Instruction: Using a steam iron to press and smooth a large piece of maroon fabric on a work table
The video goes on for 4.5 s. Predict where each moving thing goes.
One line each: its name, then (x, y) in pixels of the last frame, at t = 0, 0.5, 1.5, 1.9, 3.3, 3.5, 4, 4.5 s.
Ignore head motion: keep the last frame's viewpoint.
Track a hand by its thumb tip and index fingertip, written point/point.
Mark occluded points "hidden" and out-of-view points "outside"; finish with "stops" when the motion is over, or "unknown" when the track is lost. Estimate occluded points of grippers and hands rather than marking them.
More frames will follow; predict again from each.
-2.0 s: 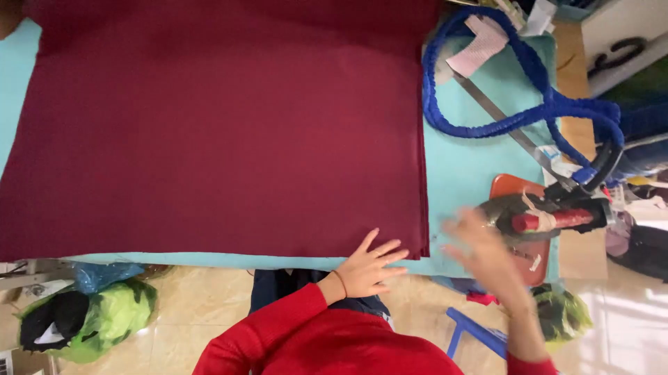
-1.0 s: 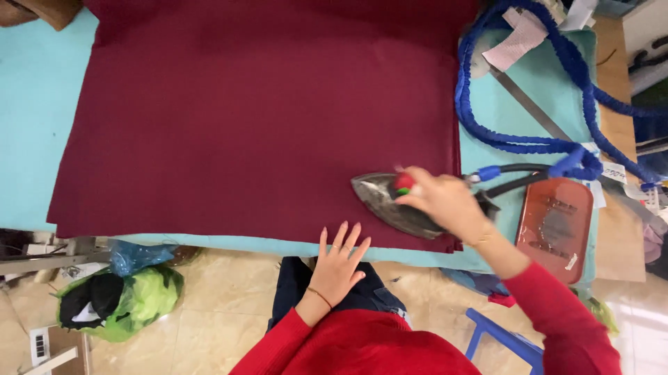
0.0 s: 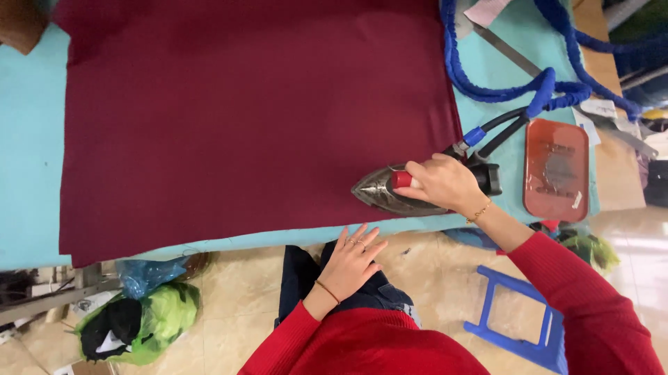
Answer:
steam iron with red handle: (417, 190) (417, 193) (422, 114) (446, 198) (385, 206) (358, 181) (338, 148) (338, 206)
left hand: (382, 267)/(390, 242) (372, 277)/(376, 262) (391, 268)/(395, 245) (412, 261)/(416, 246) (402, 262)/(403, 242) (397, 265)/(397, 245) (336, 259)/(332, 239) (272, 242)/(259, 228)
right hand: (397, 191)/(417, 175) (392, 199)/(411, 170) (390, 99)/(422, 87) (414, 208)/(437, 187) (355, 218)/(376, 193) (327, 190)/(352, 167) (299, 140)/(326, 118) (310, 208)/(337, 189)

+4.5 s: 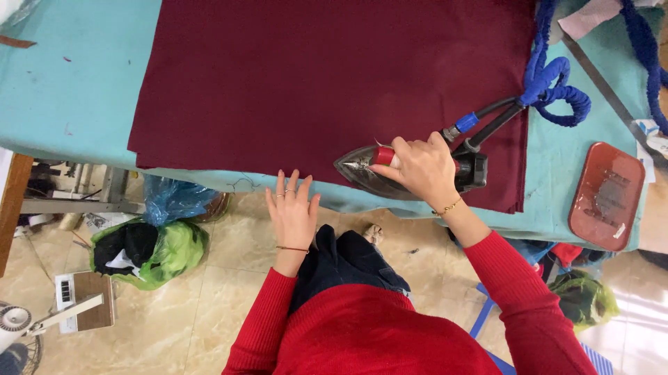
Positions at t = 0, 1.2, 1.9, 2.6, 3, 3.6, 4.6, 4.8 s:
steam iron with red handle: (403, 170) (409, 96) (355, 141) (349, 127) (346, 119) (343, 138) (376, 135) (375, 80)
left hand: (317, 194)/(309, 178) (311, 197)/(300, 170) (290, 185)/(281, 173) (291, 188)/(282, 176) (293, 192)/(287, 181) (298, 189)/(295, 180) (341, 180)/(332, 165) (357, 187)/(349, 159)
right hand: (371, 167)/(402, 155) (370, 73)/(406, 61) (317, 141)/(349, 126) (311, 119)/(340, 102) (306, 115)/(335, 97) (303, 137)/(335, 121) (337, 129)/(369, 114) (332, 73)/(365, 51)

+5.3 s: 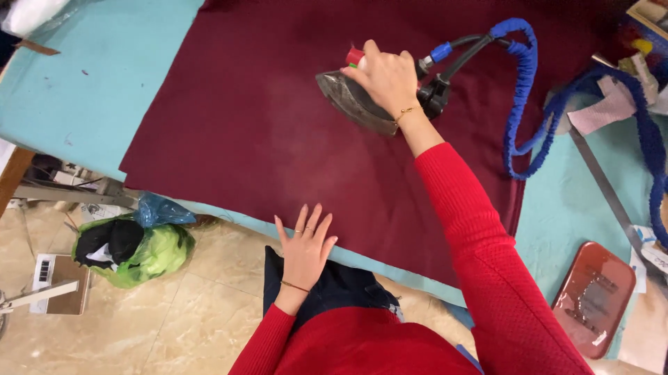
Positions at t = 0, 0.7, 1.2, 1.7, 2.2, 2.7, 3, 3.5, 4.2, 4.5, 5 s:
steam iron with red handle: (376, 96) (425, 224) (455, 111) (457, 105) (451, 159) (473, 223) (505, 153) (508, 123) (424, 124) (404, 78) (372, 161)
left hand: (336, 235)/(331, 216) (353, 209)/(339, 179) (359, 212)/(349, 181) (359, 212)/(343, 180) (371, 214)/(359, 177) (376, 212)/(368, 177) (376, 217)/(372, 183) (374, 219)/(372, 187) (375, 221)/(350, 180) (376, 219)/(352, 181) (282, 173)/(250, 154)
right hand: (340, 71)/(372, 56) (390, 215)/(419, 207) (431, 75)/(465, 80) (431, 75)/(463, 71) (419, 145)/(449, 136) (440, 211)/(473, 210) (484, 124)/(517, 130) (493, 86)/(522, 96) (389, 106)/(422, 99) (368, 48)/(401, 42) (341, 162)/(366, 143)

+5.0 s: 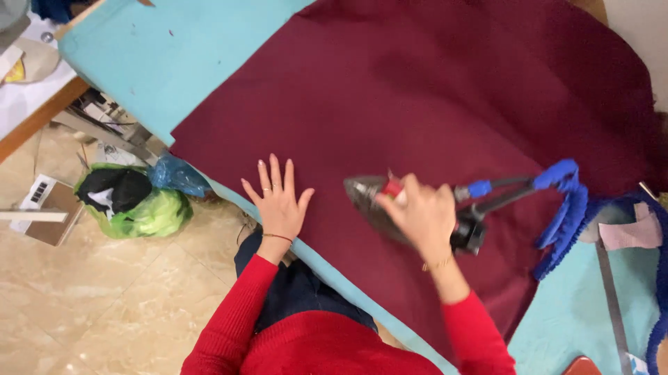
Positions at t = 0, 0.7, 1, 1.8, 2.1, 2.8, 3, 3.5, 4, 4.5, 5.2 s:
steam iron with red handle: (407, 210) (329, 115) (330, 78) (278, 111) (284, 103) (283, 104) (283, 104) (262, 140) (239, 159) (237, 149) (305, 105)
left hand: (314, 189)/(290, 161) (233, 150)/(219, 115) (202, 137)/(190, 113) (201, 141)/(198, 145) (198, 137)/(196, 143) (199, 135)/(196, 141) (200, 135)/(196, 140) (188, 125)/(191, 133) (183, 126)/(190, 137) (179, 125)/(187, 126) (192, 138)/(188, 127)
right hand: (376, 201)/(406, 192) (306, 82)/(341, 88) (303, 38)/(340, 42) (250, 89)/(282, 90) (257, 76)/(289, 80) (257, 79)/(288, 77) (257, 78)/(288, 76) (232, 125)/(260, 117) (205, 147)/(238, 140) (202, 137)/(233, 130) (275, 87)/(310, 75)

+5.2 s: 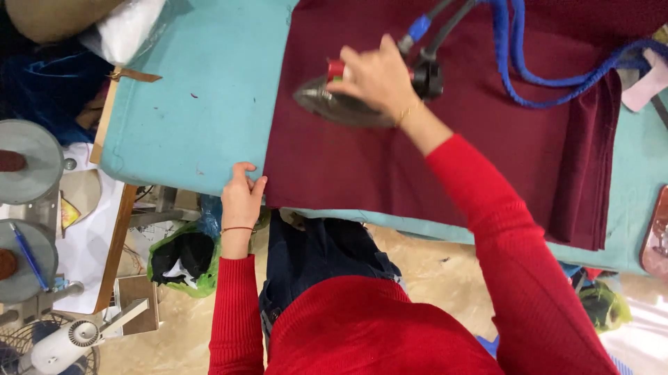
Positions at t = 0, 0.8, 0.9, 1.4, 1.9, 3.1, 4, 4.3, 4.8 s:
steam iron with red handle: (360, 94) (389, 157) (382, 133) (366, 51) (372, 76) (396, 51) (446, 144) (454, 67) (450, 84)
left hand: (263, 179)/(253, 171) (316, 171)/(302, 140) (329, 175)/(310, 138) (337, 178)/(319, 144) (334, 179)/(322, 151) (357, 204)/(356, 185) (366, 163)/(351, 132) (366, 171)/(349, 142) (361, 175)/(336, 150)
right hand: (324, 91)/(351, 61) (349, 159)/(379, 144) (339, 134)/(371, 115) (323, 28)/(364, 21) (335, 58)/(362, 45) (366, 36)/(390, 19) (422, 153)/(434, 137) (421, 54)/(450, 41) (411, 84)/(436, 59)

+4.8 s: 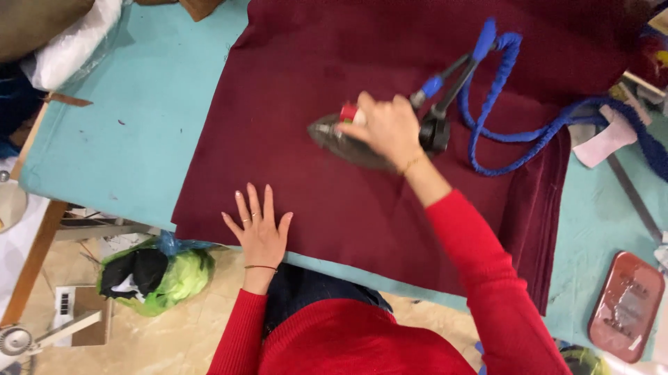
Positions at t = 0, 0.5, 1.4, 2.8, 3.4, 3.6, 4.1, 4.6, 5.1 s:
steam iron with red handle: (374, 135) (368, 255) (380, 170) (658, 343) stops
large maroon fabric: (384, 135) (384, 135) (384, 135) (384, 135) (383, 151) (384, 152) (399, 222) (384, 212) (384, 158)
left hand: (291, 214)/(268, 187) (278, 203)/(252, 176) (269, 216)/(245, 187) (264, 216)/(234, 189) (185, 181)/(161, 178) (190, 173)/(170, 174) (132, 238)/(136, 234) (182, 268)/(180, 271) (316, 233)/(307, 209)
right hand: (338, 132)/(365, 110) (332, 268)/(360, 250) (345, 153)/(384, 140) (663, 334)/outside (542, 256)/(559, 246) (526, 244)/(533, 241) (599, 326)/(598, 315) (518, 340)/(516, 337) (552, 319)/(564, 318)

